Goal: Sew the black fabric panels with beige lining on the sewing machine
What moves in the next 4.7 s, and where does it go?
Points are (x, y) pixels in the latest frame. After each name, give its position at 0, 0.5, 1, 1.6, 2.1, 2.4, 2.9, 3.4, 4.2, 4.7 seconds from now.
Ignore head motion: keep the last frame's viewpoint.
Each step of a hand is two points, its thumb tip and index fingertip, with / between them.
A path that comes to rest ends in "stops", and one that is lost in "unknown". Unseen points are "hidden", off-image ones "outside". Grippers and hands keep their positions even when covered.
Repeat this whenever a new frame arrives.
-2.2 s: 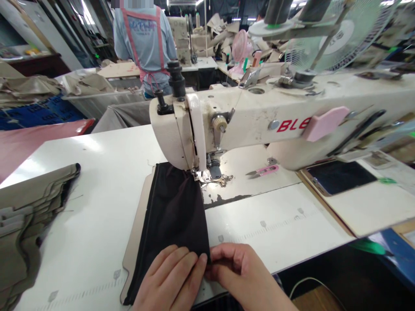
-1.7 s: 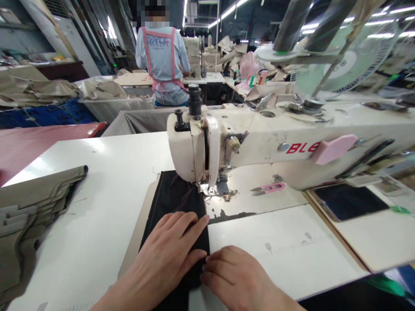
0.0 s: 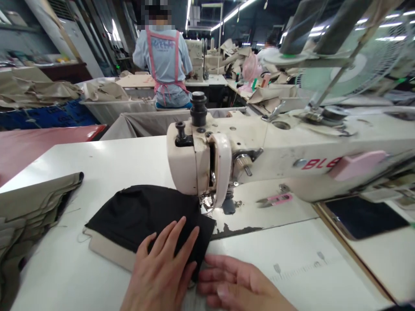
black fabric panel with beige lining: (148, 223) (145, 242) (144, 234) (135, 229) (132, 223) (129, 219) (128, 223) (130, 213) (127, 213) (127, 218)
left hand: (185, 262)/(199, 234) (179, 275)/(202, 266) (206, 213)/(204, 218) (195, 206)/(196, 209) (197, 202)/(198, 208) (192, 188)/(195, 192) (197, 224)/(206, 219) (198, 211)/(206, 212) (198, 212)/(203, 217) (197, 209)/(202, 213)
right hand: (225, 301)/(204, 262) (207, 268)/(207, 225) (207, 230)/(201, 226) (212, 237)/(200, 215) (212, 234)/(200, 223) (212, 232)/(198, 217) (220, 253)/(199, 234) (220, 236)/(201, 221) (221, 233)/(201, 218) (219, 236)/(201, 218)

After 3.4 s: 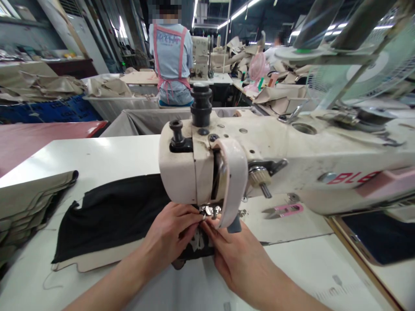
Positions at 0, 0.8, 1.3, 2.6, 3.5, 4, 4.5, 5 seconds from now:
black fabric panel with beige lining: (120, 220) (117, 220) (117, 227) (116, 227) (123, 213) (122, 215) (119, 223) (113, 228)
left hand: (197, 221)/(206, 221) (197, 221)/(202, 226) (196, 218)/(202, 222) (195, 217)/(200, 224) (191, 205)/(196, 207) (194, 216)/(198, 222) (197, 224)/(202, 229) (196, 217)/(200, 222)
right hand: (221, 250)/(200, 232) (222, 247)/(201, 229) (220, 250)/(200, 228) (223, 243)/(201, 219) (230, 250)/(220, 253) (360, 248)/(347, 243) (264, 268)/(242, 253) (223, 249)/(203, 226)

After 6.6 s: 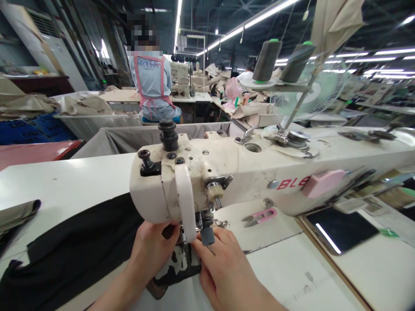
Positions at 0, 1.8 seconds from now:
black fabric panel with beige lining: (84, 255) (122, 280)
left hand: (176, 224)/(180, 227) outside
right hand: (205, 269)/(190, 249) outside

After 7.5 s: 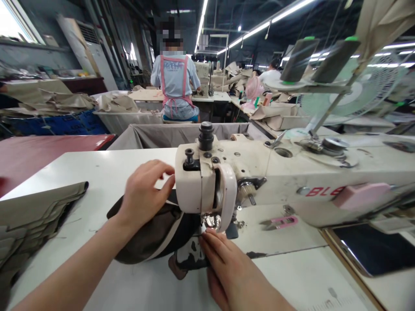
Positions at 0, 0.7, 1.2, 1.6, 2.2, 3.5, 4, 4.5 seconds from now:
black fabric panel with beige lining: (159, 232) (110, 266) (133, 289) (163, 273) (168, 275) outside outside (140, 285)
right hand: (218, 274)/(197, 239) (151, 296)/(161, 254) (185, 263)/(178, 265) outside outside (154, 279)/(149, 282) (158, 297)/(140, 302) (187, 301)/(181, 278)

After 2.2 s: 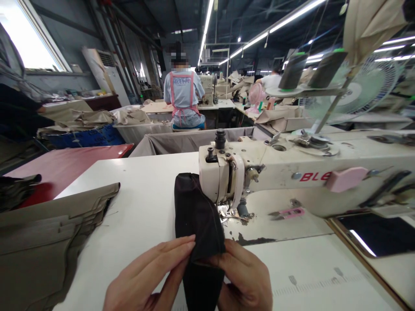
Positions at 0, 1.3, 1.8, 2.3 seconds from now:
black fabric panel with beige lining: (200, 233) (175, 258) (175, 261) (172, 257)
left hand: (181, 260)/(194, 249) (147, 247)/(151, 255) (157, 260)/(166, 274) (207, 225)/(204, 225)
right hand: (206, 263)/(190, 258) (190, 235)/(186, 239) (195, 243)/(184, 245) (210, 270)/(203, 253)

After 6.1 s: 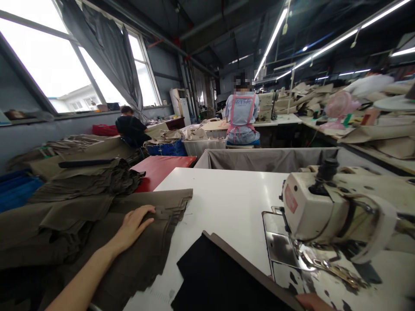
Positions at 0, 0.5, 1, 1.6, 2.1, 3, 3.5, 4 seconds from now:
black fabric panel with beige lining: hidden (206, 245) outside outside outside (259, 274) (257, 268) (248, 265)
left hand: (152, 215)/(155, 208) (199, 250)/(205, 240) outside/(248, 292) (287, 302)/outside (288, 307)/outside unknown

